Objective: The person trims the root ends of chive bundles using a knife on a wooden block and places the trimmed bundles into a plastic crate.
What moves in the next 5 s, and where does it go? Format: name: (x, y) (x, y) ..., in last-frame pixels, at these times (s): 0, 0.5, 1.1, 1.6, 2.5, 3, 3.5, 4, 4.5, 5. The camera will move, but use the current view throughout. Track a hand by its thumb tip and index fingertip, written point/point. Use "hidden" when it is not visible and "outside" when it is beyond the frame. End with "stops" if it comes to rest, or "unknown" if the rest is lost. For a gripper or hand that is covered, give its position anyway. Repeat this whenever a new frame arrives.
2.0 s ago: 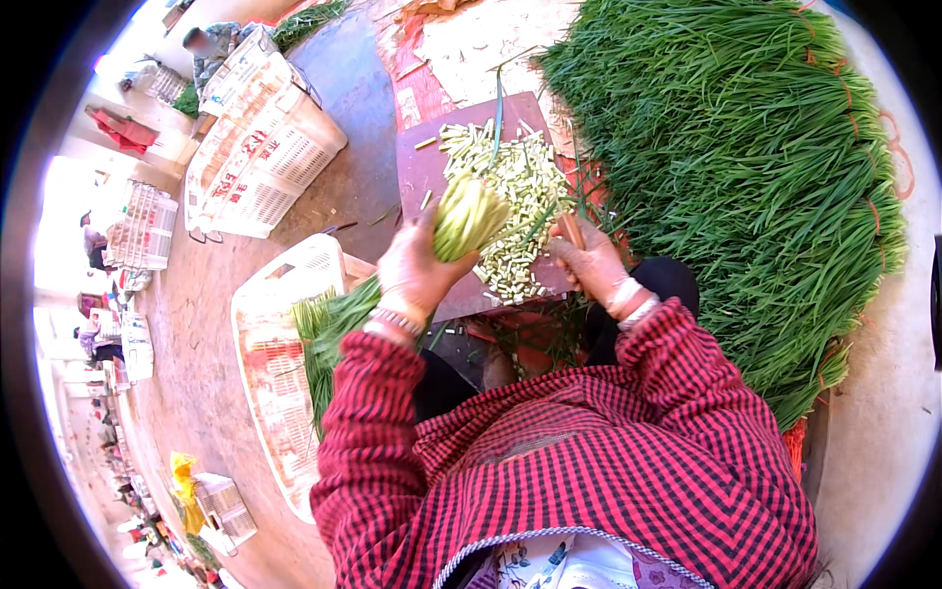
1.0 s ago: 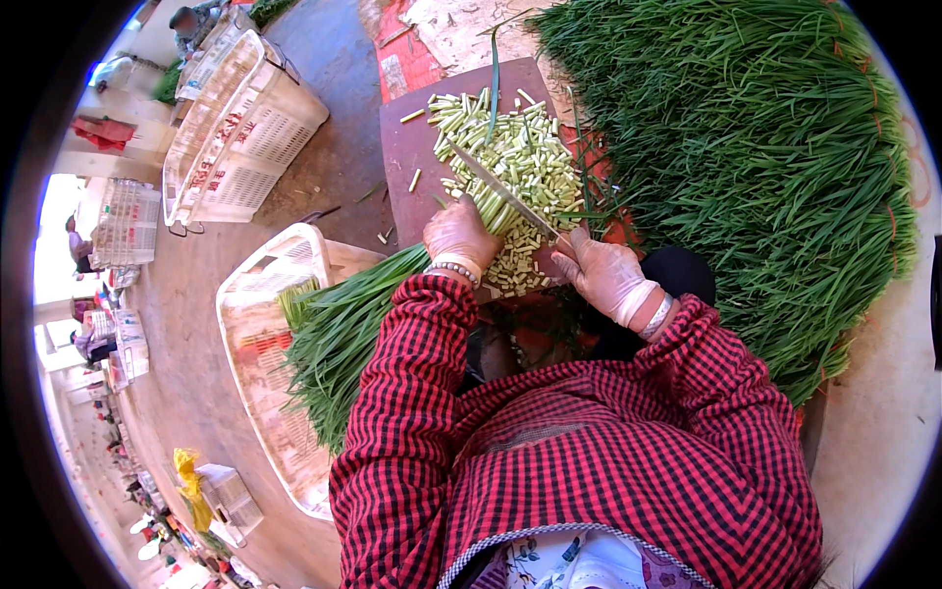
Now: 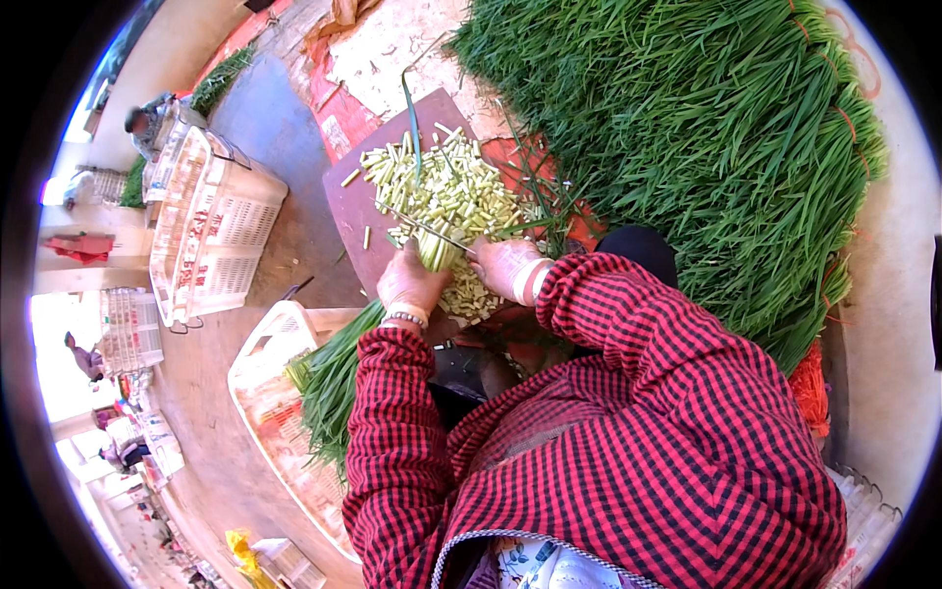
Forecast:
knife with wooden handle: (446, 240) (427, 242) (461, 295) stops
chive bundle tied with red string: (371, 321) (332, 366) (406, 392) (358, 422) (314, 399) (391, 356) (429, 329) (403, 352) (435, 317) (401, 316)
left hand: (447, 274)/(417, 254) (445, 414)/(418, 369) (348, 376)/(382, 331) (304, 434)/(295, 406) (356, 410)/(345, 374) (352, 411)/(349, 377) (338, 364)/(354, 335) (358, 333)/(370, 295) (357, 356)/(366, 327) (331, 333)/(343, 300)
right hand: (476, 264)/(488, 254) (427, 267)/(421, 297) (454, 419)/(443, 397) (504, 455)/(515, 434) (378, 413)/(350, 323) (488, 246)/(473, 214) (470, 381)/(445, 333) (456, 411)/(421, 348) (508, 206)/(498, 185) (488, 338)/(462, 310)

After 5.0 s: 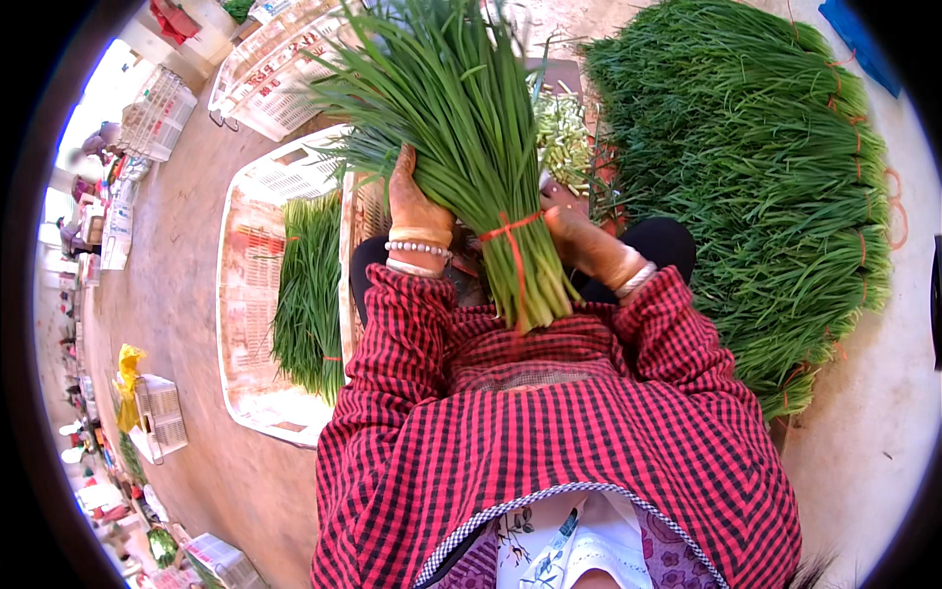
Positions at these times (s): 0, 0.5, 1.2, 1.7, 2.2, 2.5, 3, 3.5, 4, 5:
chive bundle tied with red string: (474, 162) (485, 199) (398, 188) (394, 192) (389, 196) (392, 198) (365, 209) (342, 210) (372, 215) (500, 183)
left hand: (404, 144)/(430, 129) (467, 221)/(497, 225) (393, 197)/(427, 179) (366, 208)/(419, 174) (372, 213)/(414, 184) (390, 208)/(423, 188) (333, 222)/(375, 188) (327, 222)/(359, 196) (349, 213)/(385, 193) (448, 207)/(481, 212)
right hand: (539, 210)/(520, 191) (502, 233)/(508, 213) (504, 275)/(506, 253) (495, 220)/(491, 212) (497, 289)/(492, 266) (500, 264)/(508, 259) (551, 333)/(555, 328) (486, 279)/(466, 245) (476, 267)/(476, 261) (515, 211)/(503, 197)

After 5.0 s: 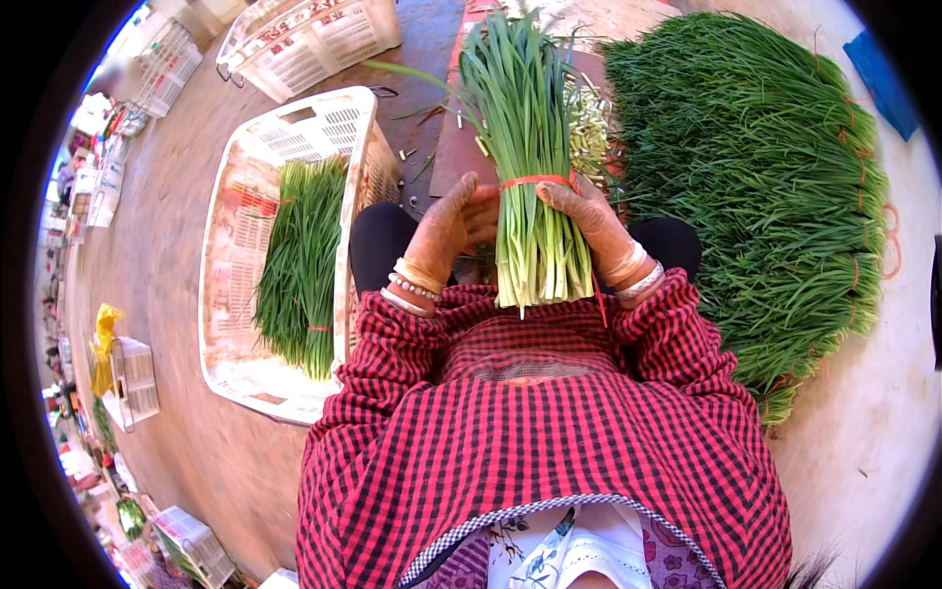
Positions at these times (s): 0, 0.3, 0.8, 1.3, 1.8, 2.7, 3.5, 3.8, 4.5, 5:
chive bundle tied with red string: (530, 159) (490, 176) (420, 176) (401, 181) (302, 192) (383, 240) (339, 243) (336, 257) (319, 254) (344, 239)
left hand: (469, 177)/(497, 188) (437, 145)/(514, 140) (401, 157)/(426, 142) (373, 159)/(399, 143) (274, 189)/(305, 158) (286, 286)/(298, 273) (316, 311)/(308, 292) (307, 313)/(303, 295) (308, 311)/(305, 294) (317, 314)/(309, 295)
right hand: (544, 188)/(529, 174) (523, 213)/(492, 208) (507, 269)/(513, 246) (521, 300)/(532, 300) (626, 226)/(624, 196) (575, 137)/(553, 140) (516, 163)/(501, 152) (439, 164)/(426, 143) (375, 210)/(369, 186) (569, 168)/(567, 151)

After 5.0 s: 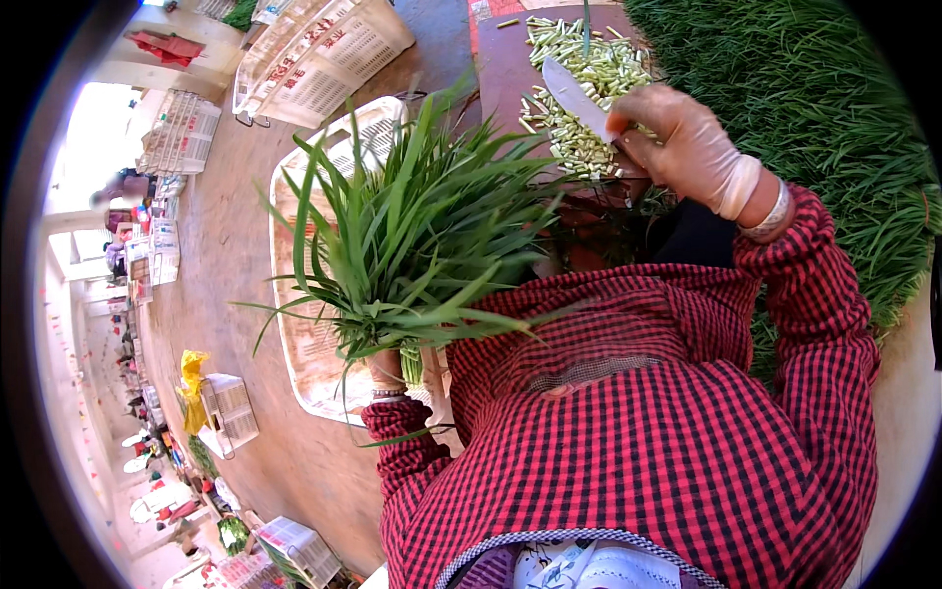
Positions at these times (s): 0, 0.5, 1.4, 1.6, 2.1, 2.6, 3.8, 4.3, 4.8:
chive bundle tied with red string: (409, 250) (418, 236) (431, 247) (431, 258) (418, 234) (479, 260) (457, 270) (427, 282) (437, 273)
left hand: (398, 329)/(387, 312) (390, 323)/(366, 297) (390, 324)/(374, 301) (393, 334)/(375, 312) (410, 325)/(399, 295) (447, 284)/(429, 255) (415, 304)/(383, 263) (439, 343)/(388, 273) (444, 335)/(395, 278)
right hand: (616, 140)/(609, 122) (579, 155)/(563, 157) (553, 277)/(561, 275) (589, 159)/(579, 137) (453, 267)/(428, 242) (503, 297)/(483, 281) (532, 272)/(492, 257) (503, 278)/(437, 242) (542, 251)/(493, 220)

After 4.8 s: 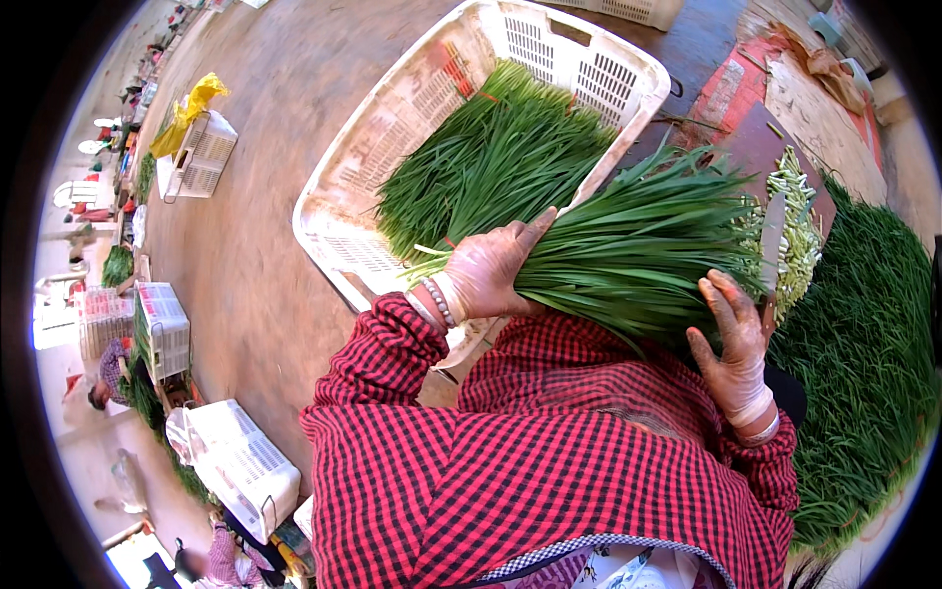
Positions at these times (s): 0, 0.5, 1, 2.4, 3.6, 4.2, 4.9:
chive bundle tied with red string: (603, 258) (575, 276) (576, 294) (594, 257) (381, 83) (468, 154) (504, 154)
left hand: (545, 304)/(548, 213) (441, 226)/(440, 229) (453, 215)/(449, 228) (494, 298)/(495, 205) (395, 109)/(372, 79) (454, 230)/(423, 213) (450, 194)/(430, 186)
right hand: (697, 334)/(703, 284) (667, 340)/(667, 286) (670, 343)/(668, 291) (666, 326)/(679, 270) (678, 337)/(683, 301) (657, 331)/(659, 305) (735, 333)/(746, 312)

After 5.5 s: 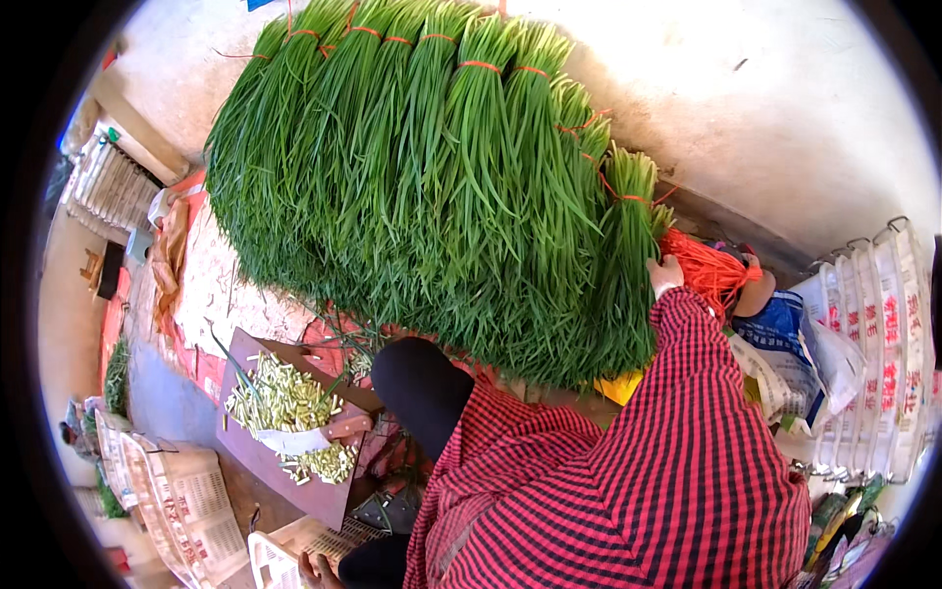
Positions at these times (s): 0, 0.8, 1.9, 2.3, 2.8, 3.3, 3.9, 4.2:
knife with wooden handle: (312, 439) (312, 439) (313, 435) (300, 402) (293, 431) stops
chive bundle tied with red string: (626, 265) (623, 262) (237, 586) (301, 533) stops
left hand: (316, 552)/(302, 550) (278, 501)/(272, 489) (245, 570)/(192, 562) (321, 463)/(266, 455) (323, 449)/(284, 446) stops
right hand: (646, 260)/(664, 254) (645, 229)/(645, 212) (347, 431)/(341, 414) (337, 421)/(335, 401) (347, 440)/(342, 422) (343, 436)/(348, 418) (322, 437)/(330, 424) (317, 438)/(326, 427)

